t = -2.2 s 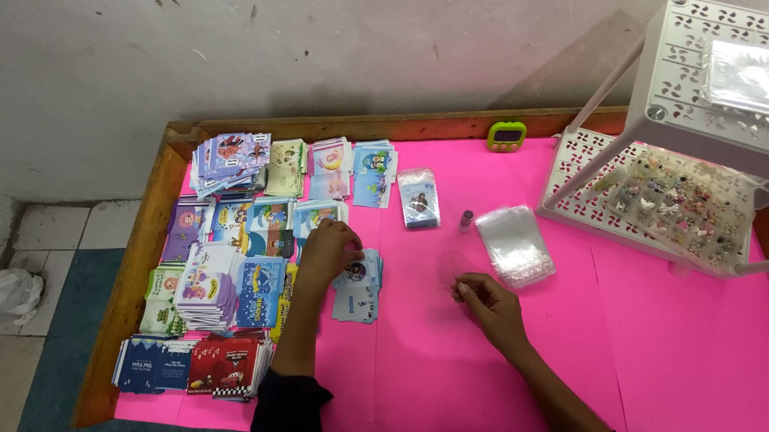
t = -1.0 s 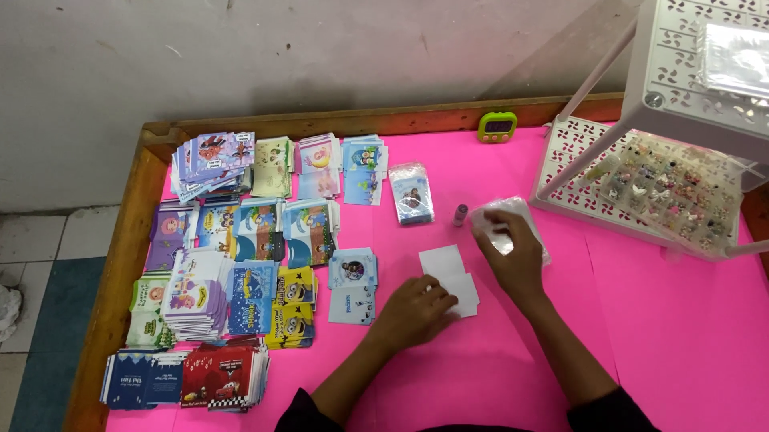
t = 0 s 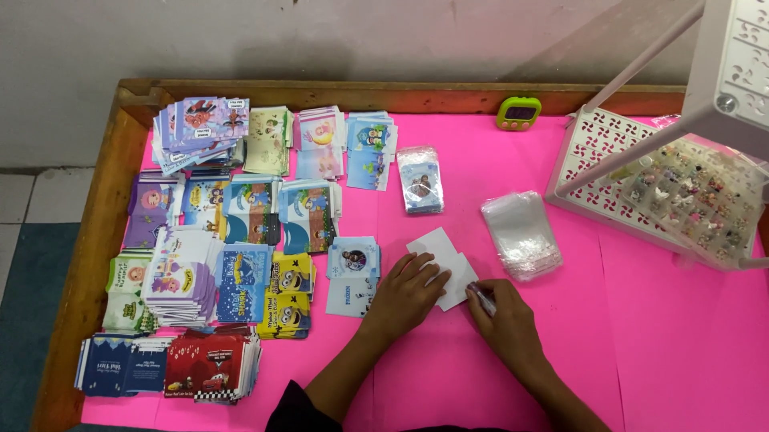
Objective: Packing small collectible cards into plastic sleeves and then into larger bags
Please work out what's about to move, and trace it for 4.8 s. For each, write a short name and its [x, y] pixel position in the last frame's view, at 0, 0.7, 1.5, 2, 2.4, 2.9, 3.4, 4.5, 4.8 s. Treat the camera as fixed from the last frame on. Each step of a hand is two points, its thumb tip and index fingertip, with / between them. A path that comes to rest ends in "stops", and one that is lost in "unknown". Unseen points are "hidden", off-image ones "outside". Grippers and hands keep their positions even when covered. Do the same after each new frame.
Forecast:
small dark translucent tube: [483, 298] [479, 290] [467, 272] [450, 319] [449, 320] [462, 266] [463, 264] [474, 298] [465, 267]
right hand: [469, 299]/[478, 288] [469, 287]/[476, 282] [457, 267]/[466, 266] [442, 314]/[446, 313] [439, 316]/[446, 315] [452, 261]/[462, 259] [453, 260]/[463, 259] [462, 299]/[471, 293] [454, 264]/[465, 261]

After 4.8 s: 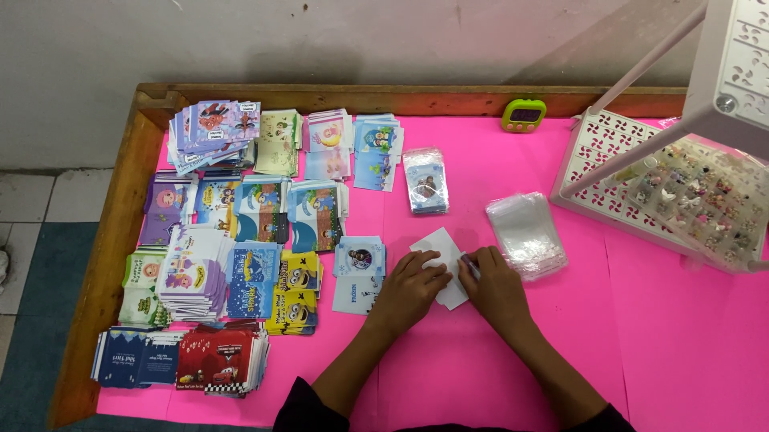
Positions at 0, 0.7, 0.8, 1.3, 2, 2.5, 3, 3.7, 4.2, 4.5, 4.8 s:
small dark translucent tube: [471, 268] [482, 287] [477, 299] [477, 303] [469, 267] [475, 271] [484, 289] [464, 316] [460, 317] [479, 286] [484, 286]
right hand: [460, 264]/[471, 261] [472, 285]/[485, 285] [468, 296]/[478, 294] [465, 301]/[473, 297] [459, 263]/[468, 263] [465, 266]/[475, 266] [475, 286]/[484, 283] [451, 315]/[459, 309] [447, 317]/[453, 311] [469, 283]/[478, 283] [472, 285]/[484, 282]

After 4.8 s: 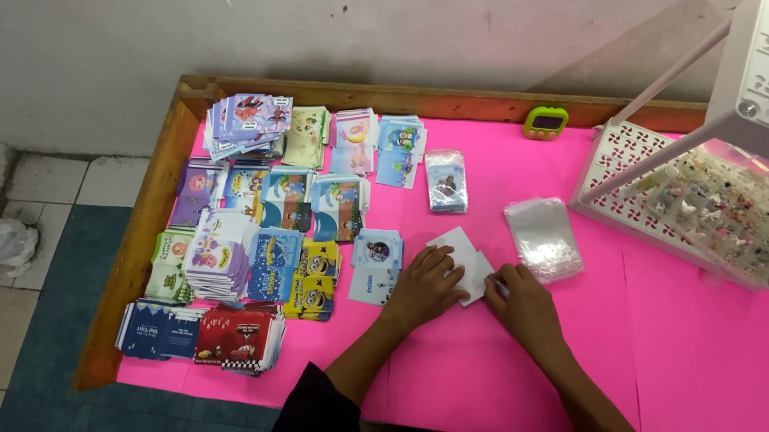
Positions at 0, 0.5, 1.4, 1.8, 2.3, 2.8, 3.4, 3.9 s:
small dark translucent tube: [499, 287] [495, 273] [494, 284] [493, 289] [488, 279] [491, 278] [495, 277] [487, 270]
right hand: [487, 285]/[499, 284] [483, 270]/[495, 270] [488, 289]/[498, 291] [484, 289]/[494, 288] [481, 276]/[490, 276] [465, 313]/[478, 316] [489, 274]/[499, 278] [481, 267]/[491, 271]

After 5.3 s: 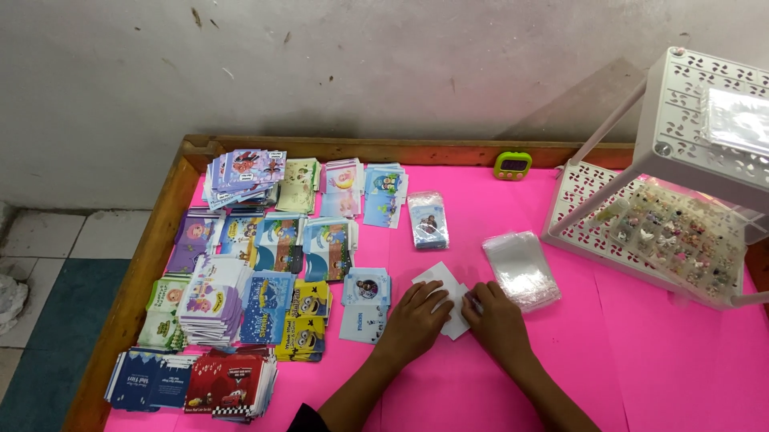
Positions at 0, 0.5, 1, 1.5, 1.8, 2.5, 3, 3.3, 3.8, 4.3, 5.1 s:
light blue die-cut card with white back: [445, 300] [447, 300] [451, 303] [458, 310] stops
small dark translucent tube: [475, 304] [482, 321] [483, 330] [587, 309] [587, 306] [581, 308] stops
left hand: [446, 312]/[450, 304] [445, 311]/[450, 304] [436, 313]/[456, 300] [461, 363]/[460, 304] [456, 351]/[459, 311] [456, 337]/[460, 312] [449, 341]/[461, 313] [450, 342]/[461, 313] [447, 340]/[460, 314] [444, 341]/[460, 313] [440, 339]/[459, 312]
right hand: [467, 302]/[476, 304] [475, 318]/[486, 320] [473, 329]/[472, 320] [574, 308]/[590, 301] [565, 308]/[595, 296] [458, 329]/[461, 325] [466, 345]/[469, 331] [467, 343]/[470, 331] [464, 335]/[464, 334] [452, 347]/[456, 361] [474, 342]/[489, 360]

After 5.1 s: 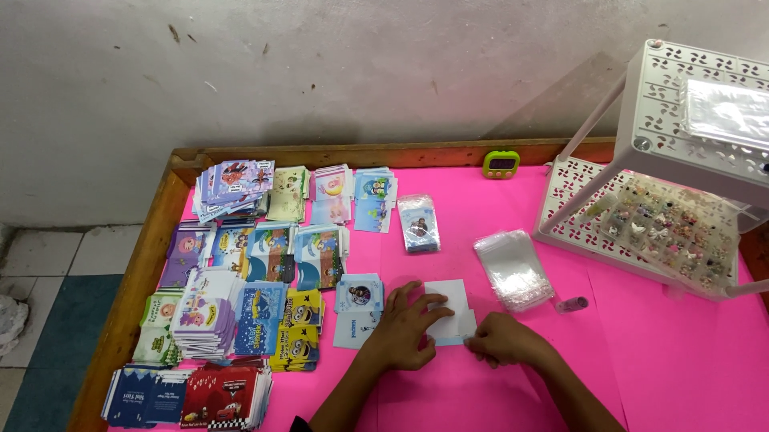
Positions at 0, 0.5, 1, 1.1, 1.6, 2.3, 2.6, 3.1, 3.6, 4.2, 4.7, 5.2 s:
light blue die-cut card with white back: [448, 312] [447, 310] [449, 312] [448, 313] [450, 313] [453, 323] [449, 326] [448, 328] [448, 332] [444, 347] [444, 351] [442, 358]
left hand: [432, 343]/[451, 315] [434, 344]/[451, 315] [432, 344]/[452, 315] [433, 344]/[453, 316] [433, 344]/[453, 316] [444, 330]/[448, 317] [436, 321]/[441, 316] [439, 319]/[445, 302] [441, 324]/[441, 311] [442, 319]/[441, 316] [445, 322]/[443, 316] [445, 325]/[441, 322]
right hand: [468, 344]/[483, 362] [446, 350]/[452, 366] [480, 347]/[490, 365] [460, 345]/[471, 363] [465, 347]/[478, 365] [462, 315]/[465, 301] [456, 322]/[458, 291] [455, 323]/[457, 306] [459, 313]/[459, 306] [455, 321]/[456, 320] [453, 319]/[452, 313] [452, 320]/[449, 321]

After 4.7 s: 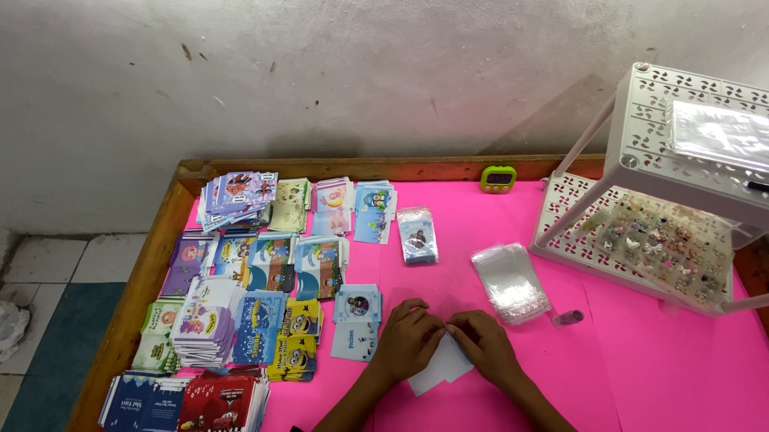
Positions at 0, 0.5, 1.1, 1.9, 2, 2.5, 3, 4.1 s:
light blue die-cut card with white back: [441, 362] [439, 369] [439, 375] [441, 373] [442, 374] [438, 370] [428, 348] [438, 346]
left hand: [442, 332]/[441, 327] [442, 335]/[439, 332] [443, 337]/[435, 338] [448, 341]/[443, 340] [445, 342]/[439, 342] [442, 329]/[441, 329] [423, 313]/[419, 314] [434, 321]/[436, 317]
right hand: [450, 330]/[449, 324] [449, 331]/[446, 332] [449, 335]/[447, 336] [457, 328]/[455, 338] [462, 322]/[458, 330] [449, 334]/[445, 336] [464, 332]/[463, 334] [465, 318]/[465, 300]

